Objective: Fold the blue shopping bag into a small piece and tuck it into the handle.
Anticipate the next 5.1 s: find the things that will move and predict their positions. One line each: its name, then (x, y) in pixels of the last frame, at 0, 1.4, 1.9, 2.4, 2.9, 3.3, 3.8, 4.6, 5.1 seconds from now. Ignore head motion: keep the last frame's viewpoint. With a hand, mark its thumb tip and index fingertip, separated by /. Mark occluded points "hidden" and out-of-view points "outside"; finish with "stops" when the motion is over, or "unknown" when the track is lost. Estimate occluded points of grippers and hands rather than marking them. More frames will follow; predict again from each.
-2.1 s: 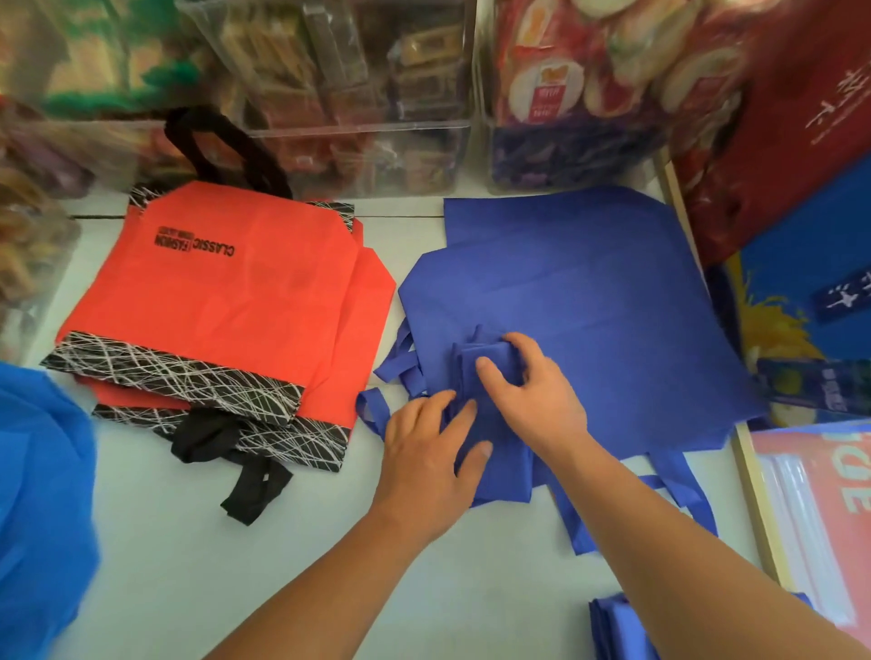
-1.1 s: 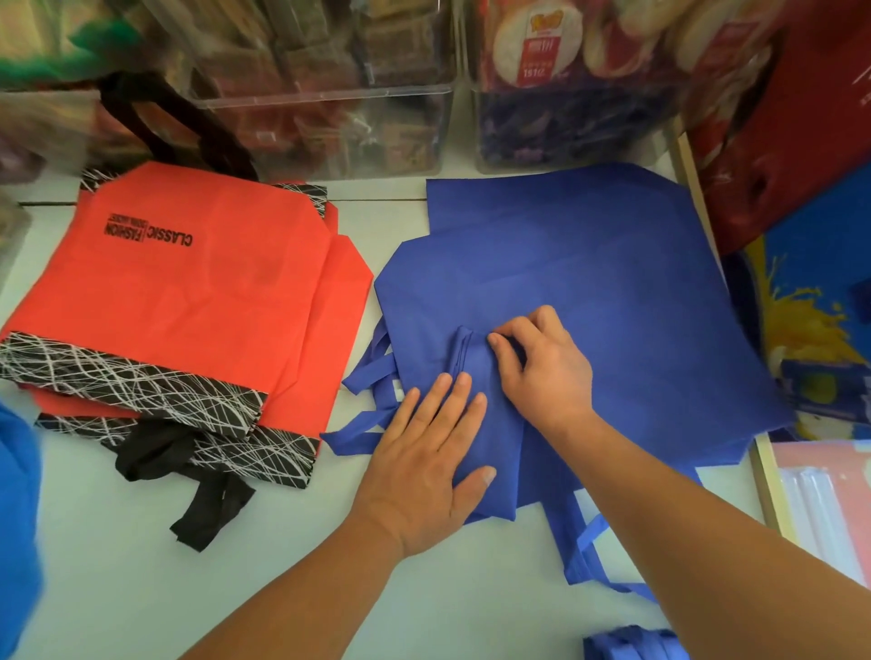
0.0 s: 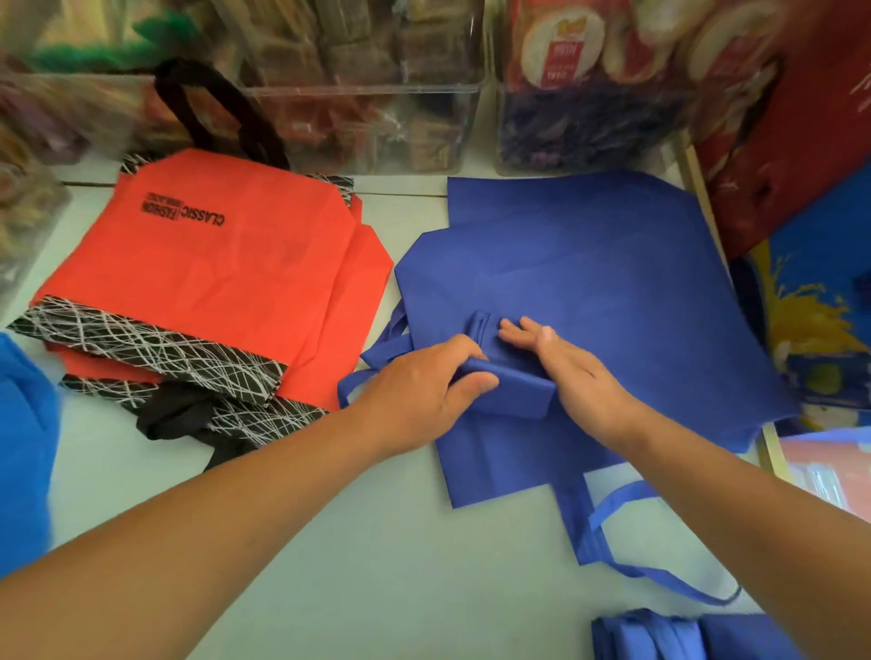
blue non-woven shopping bag: (506, 381) (507, 351) (506, 352) (510, 359) (383, 495) (327, 557) outside hidden hidden
left hand: (491, 374)/(477, 369) (483, 344)/(484, 310) (479, 344)/(488, 312) (489, 360)/(484, 307) (350, 492)/(357, 464) (301, 550)/(310, 520) outside unknown
right hand: (536, 329)/(500, 327) (517, 309)/(519, 316) (519, 305)/(535, 325) (518, 304)/(528, 301) (377, 448)/(379, 433) (319, 514)/(310, 491) outside/(279, 657) unknown

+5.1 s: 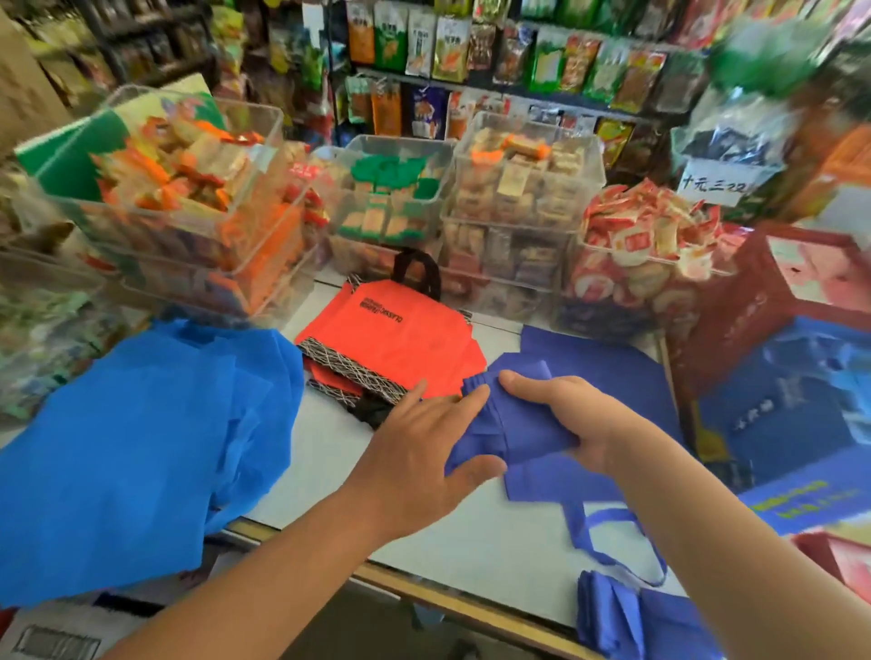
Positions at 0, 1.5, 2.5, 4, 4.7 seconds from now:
blue non-woven shopping bag: (514, 419) (625, 384) (584, 422) (576, 458) (583, 449)
left hand: (502, 452)/(482, 389) (603, 449)/(578, 398) (512, 425)/(513, 440) (559, 459)/(563, 445) (557, 448)/(560, 427)
right hand: (498, 381)/(495, 400) (595, 352)/(593, 359) (583, 423)/(589, 407) (563, 461)/(549, 443) (562, 456)/(567, 438)

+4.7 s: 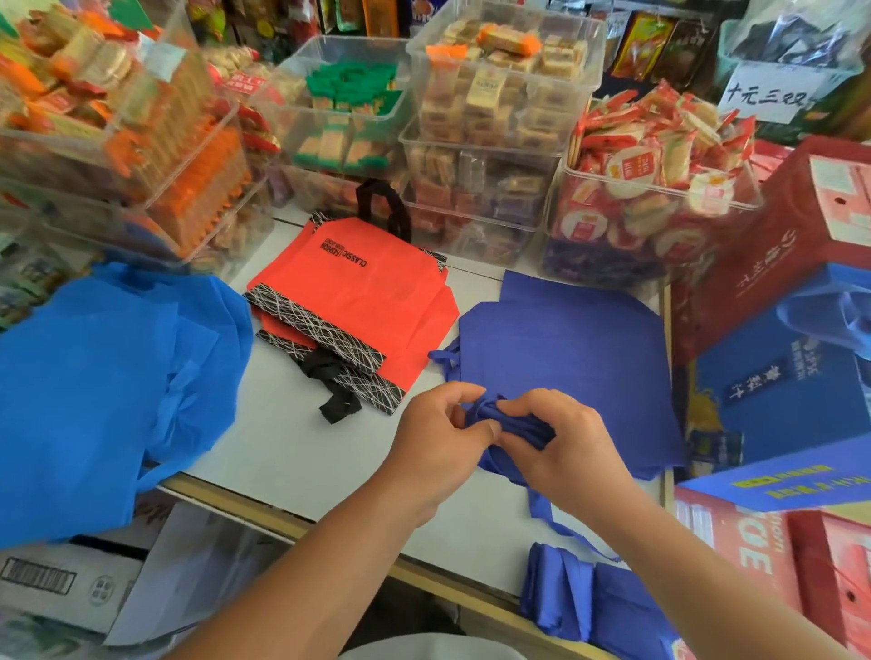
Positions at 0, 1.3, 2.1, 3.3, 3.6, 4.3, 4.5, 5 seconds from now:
blue non-woven shopping bag: (506, 433) (518, 497) (491, 558) (494, 567) stops
blue non-woven shopping bag: (569, 374) (569, 374) (569, 374) (575, 343) (580, 352) (434, 377) (423, 389) (421, 362)
left hand: (490, 424)/(493, 401) (504, 471)/(505, 436) (484, 526)/(471, 495) (508, 396)/(508, 405) (459, 352)/(472, 366) (377, 434)/(394, 438) (473, 513)/(478, 542) (334, 414)/(376, 377)
right hand: (494, 434)/(500, 414) (532, 463)/(526, 457) (554, 589)/(567, 546) (515, 448)/(527, 410) (558, 453)/(533, 441) (586, 414)/(594, 383) (485, 455)/(487, 430) (414, 430)/(435, 410)

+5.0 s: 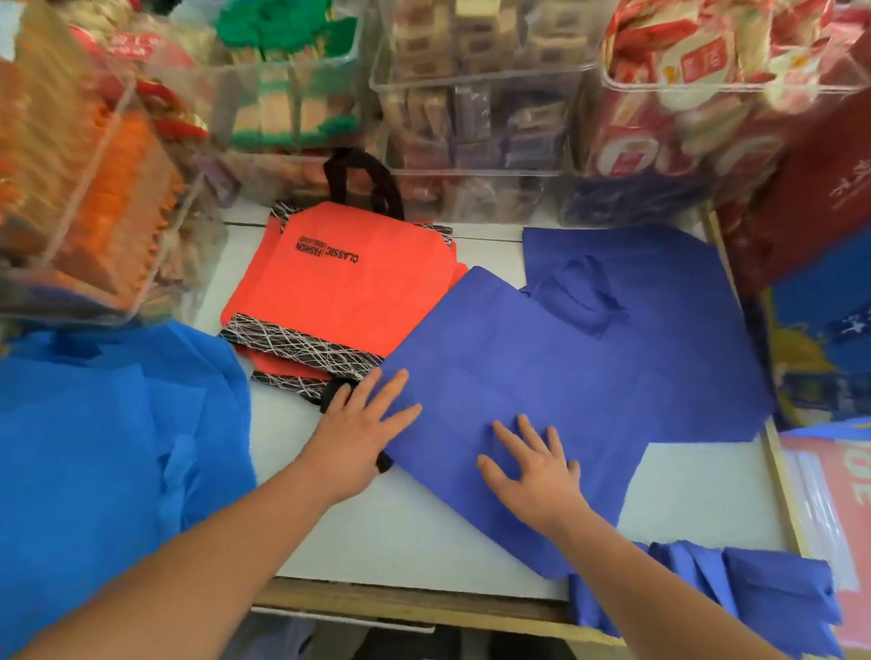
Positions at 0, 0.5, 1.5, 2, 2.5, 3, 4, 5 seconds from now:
blue non-woven shopping bag: (514, 408) (492, 366) (537, 444) (543, 427) (543, 381) (541, 378) (557, 391) (551, 386)
left hand: (377, 457)/(415, 401) (412, 401)/(404, 404) (429, 405)/(424, 377) (463, 410)/(459, 373) (497, 405)/(499, 374) (491, 427)/(502, 378) (489, 364)/(460, 365) (482, 378)/(482, 342)
right hand: (482, 458)/(494, 422) (483, 456)/(490, 415) (647, 455)/(640, 445) (650, 390)/(650, 396) (629, 355)/(641, 359) (559, 403)/(561, 369) (629, 366)/(645, 379) (552, 391)/(559, 360)

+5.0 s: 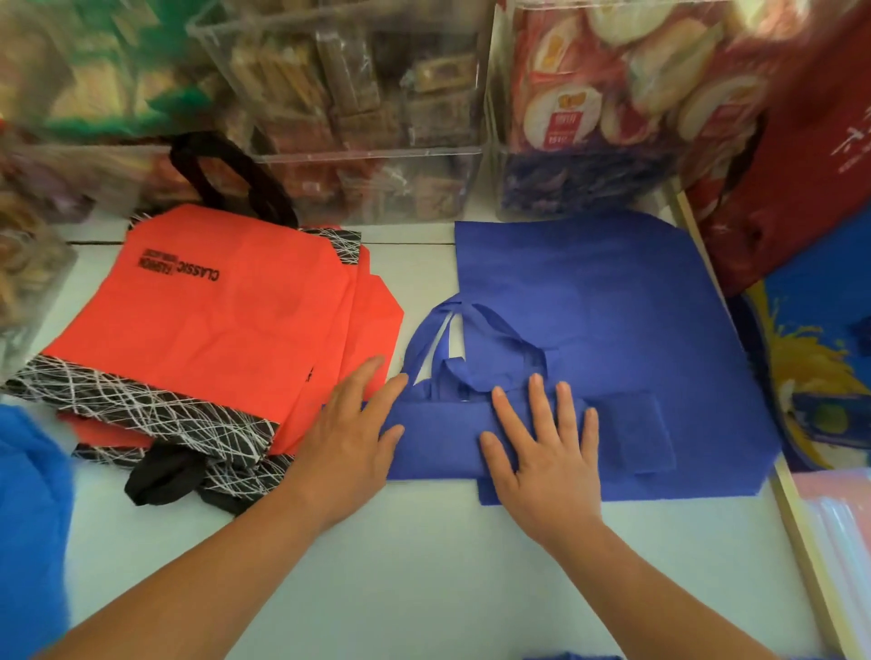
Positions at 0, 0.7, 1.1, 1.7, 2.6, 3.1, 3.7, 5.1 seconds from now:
blue non-woven shopping bag: (487, 435) (483, 466) (516, 422) (515, 396) (519, 405) (516, 411) (519, 370) (502, 604)
left hand: (397, 427)/(396, 377) (437, 519)/(416, 505) (477, 435)/(484, 429) (496, 420)/(488, 391) (526, 430)/(507, 368) (504, 483)/(508, 421) (516, 356)/(490, 350) (349, 603)/(365, 428)
right hand: (491, 439)/(502, 394) (466, 613)/(441, 510) (533, 433)/(530, 392) (531, 346)/(544, 343) (519, 332)/(526, 309) (525, 379)/(510, 349) (548, 335)/(533, 331) (454, 459)/(453, 416)

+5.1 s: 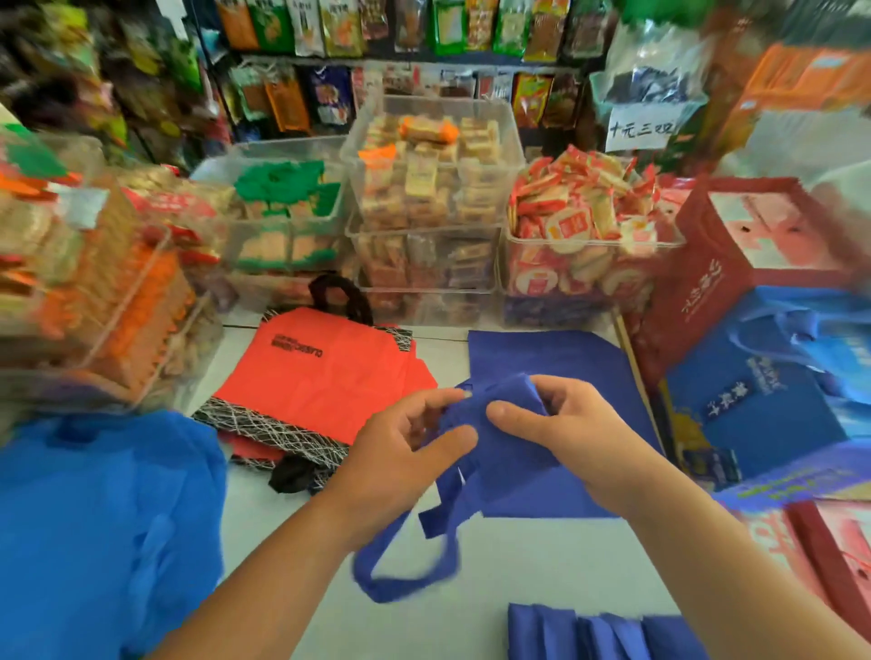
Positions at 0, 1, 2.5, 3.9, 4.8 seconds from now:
blue non-woven shopping bag: (498, 442) (479, 386) (441, 453) (436, 507) (446, 517)
left hand: (466, 441)/(467, 407) (453, 475)/(433, 388) (423, 410)/(452, 430) (412, 478)/(402, 420) (420, 466)/(428, 441)
right hand: (490, 407)/(488, 405) (471, 346)/(468, 362) (435, 445)/(448, 438) (420, 438)/(425, 449) (428, 446)/(435, 462)

